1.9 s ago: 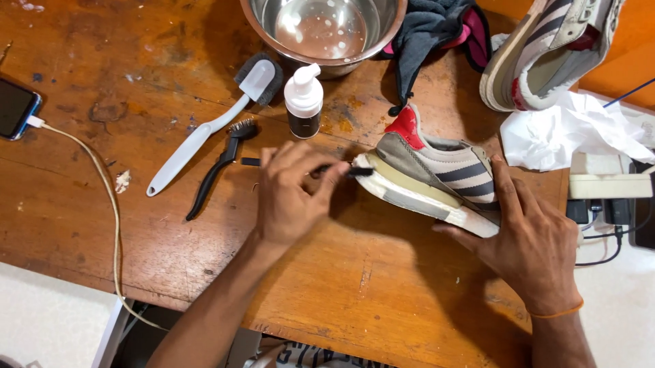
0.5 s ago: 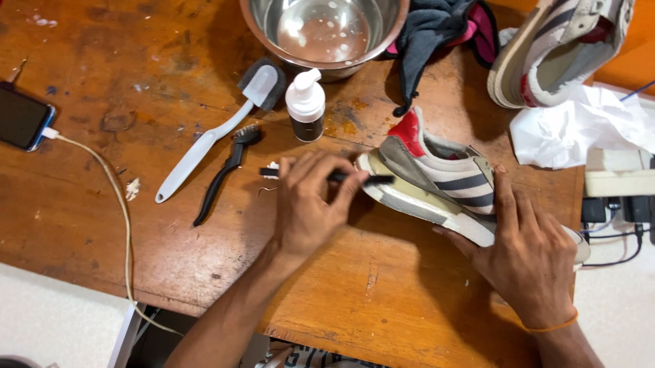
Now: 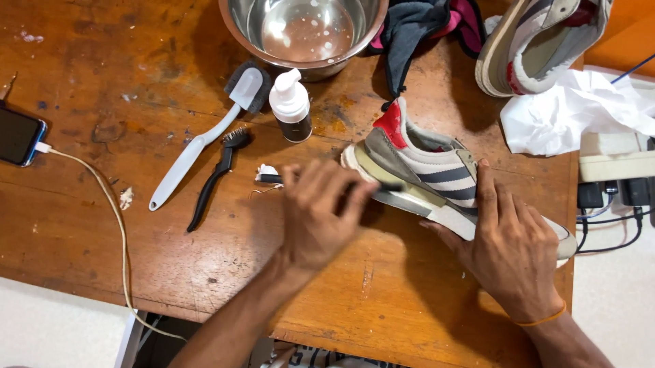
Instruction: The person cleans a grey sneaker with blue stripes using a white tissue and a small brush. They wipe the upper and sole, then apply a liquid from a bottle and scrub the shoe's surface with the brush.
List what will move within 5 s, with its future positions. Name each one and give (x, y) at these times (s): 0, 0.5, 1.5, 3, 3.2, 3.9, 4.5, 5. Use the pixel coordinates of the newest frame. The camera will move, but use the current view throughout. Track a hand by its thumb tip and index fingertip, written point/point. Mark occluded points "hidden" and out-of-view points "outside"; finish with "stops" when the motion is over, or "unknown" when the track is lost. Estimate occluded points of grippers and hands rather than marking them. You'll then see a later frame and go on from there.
small straight black brush: (330, 183) (299, 168) (297, 173) (293, 171) (306, 177) (299, 172) (292, 169) (298, 174)
left hand: (374, 183)/(361, 185) (347, 162)/(326, 168) (335, 168)/(322, 169) (334, 164)/(317, 166) (340, 169)/(326, 170) (338, 166)/(324, 169) (327, 159)/(314, 164) (336, 169)/(323, 171)
right hand: (426, 222)/(487, 159) (445, 222)/(482, 159) (431, 222)/(485, 161) stops

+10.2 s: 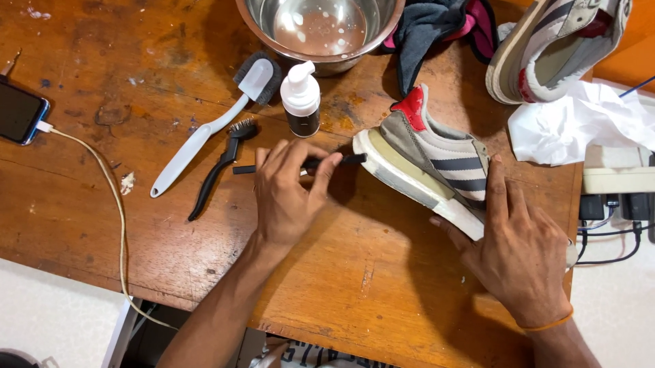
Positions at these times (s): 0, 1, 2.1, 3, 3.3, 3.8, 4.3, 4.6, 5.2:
small straight black brush: (302, 165) (304, 155) (327, 145) (373, 167) (384, 174) (325, 144) (313, 144) (315, 146) (332, 156)
left hand: (341, 159)/(324, 159) (327, 151)/(323, 149) (373, 153)/(364, 150) (412, 180)/(416, 173) (412, 185)/(422, 182) (370, 150)/(363, 149) (342, 141)/(358, 142) (359, 140)/(358, 141) (376, 151)/(374, 152)
right hand: (434, 221)/(497, 157) (453, 235)/(500, 153) (439, 224)/(485, 164) (440, 222)/(488, 162) (443, 219)/(489, 162) (438, 220)/(487, 166) (437, 220)/(488, 163) (438, 220)/(489, 165) (442, 221)/(492, 167)

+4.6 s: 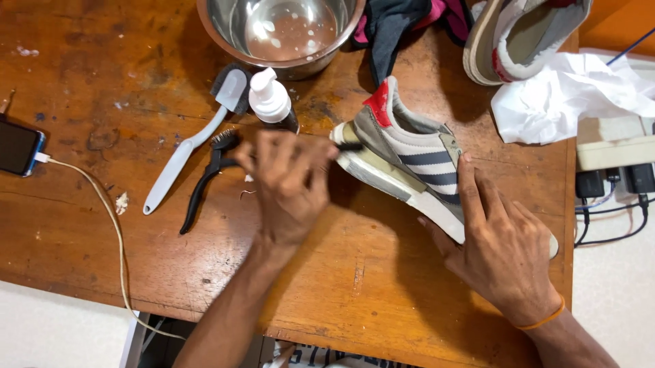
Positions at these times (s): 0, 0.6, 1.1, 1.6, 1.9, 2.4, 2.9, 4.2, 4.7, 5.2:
small straight black brush: (288, 154) (304, 163) (349, 182) (340, 181) (307, 166) (335, 166) (363, 174) (302, 158) (315, 149) (300, 183)
left hand: (330, 145)/(330, 145) (346, 154)/(347, 155) (391, 185)/(390, 179) (383, 182)/(384, 175) (362, 161)/(352, 157) (373, 166)/(379, 162) (391, 186)/(406, 178) (349, 164)/(354, 161) (358, 160)/(360, 151) (333, 171)/(330, 157)

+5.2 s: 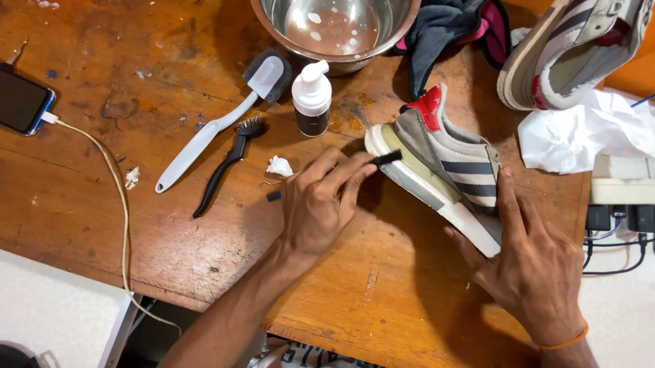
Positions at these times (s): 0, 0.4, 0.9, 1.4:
small straight black brush: (335, 176) (328, 170) (342, 177) (350, 177)
left hand: (370, 168)/(369, 154) (359, 155)/(357, 146) (372, 160)/(369, 150) (373, 163)/(372, 155)

